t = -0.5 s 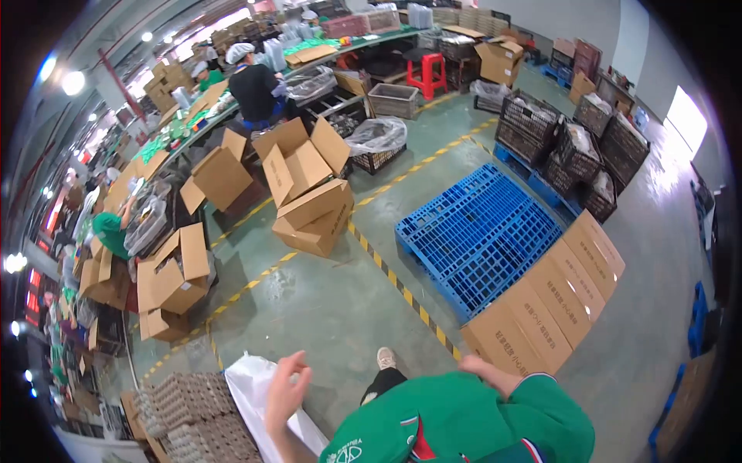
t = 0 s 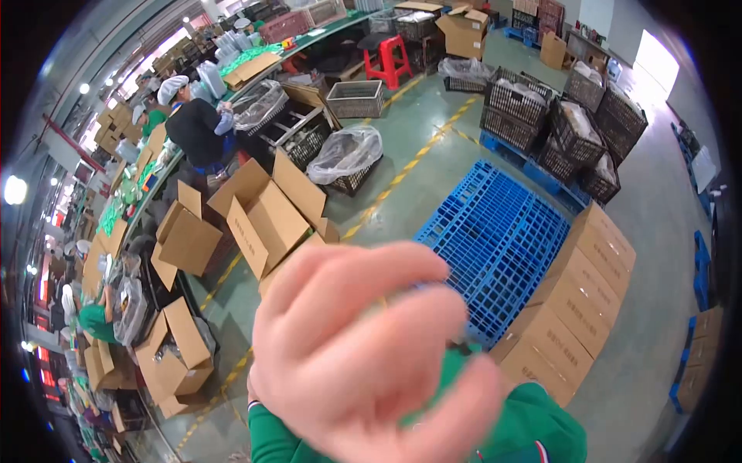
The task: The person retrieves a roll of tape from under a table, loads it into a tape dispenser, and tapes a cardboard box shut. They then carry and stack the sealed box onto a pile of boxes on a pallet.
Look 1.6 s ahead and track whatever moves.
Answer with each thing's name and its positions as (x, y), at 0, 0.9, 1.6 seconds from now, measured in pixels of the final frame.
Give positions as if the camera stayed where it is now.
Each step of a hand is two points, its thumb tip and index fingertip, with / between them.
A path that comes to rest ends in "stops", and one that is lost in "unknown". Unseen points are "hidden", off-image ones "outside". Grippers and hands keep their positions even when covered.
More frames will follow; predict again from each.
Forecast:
left hand: (455, 337)/(461, 336) (266, 9)/outside outside
right hand: (474, 358)/(474, 363) outside outside

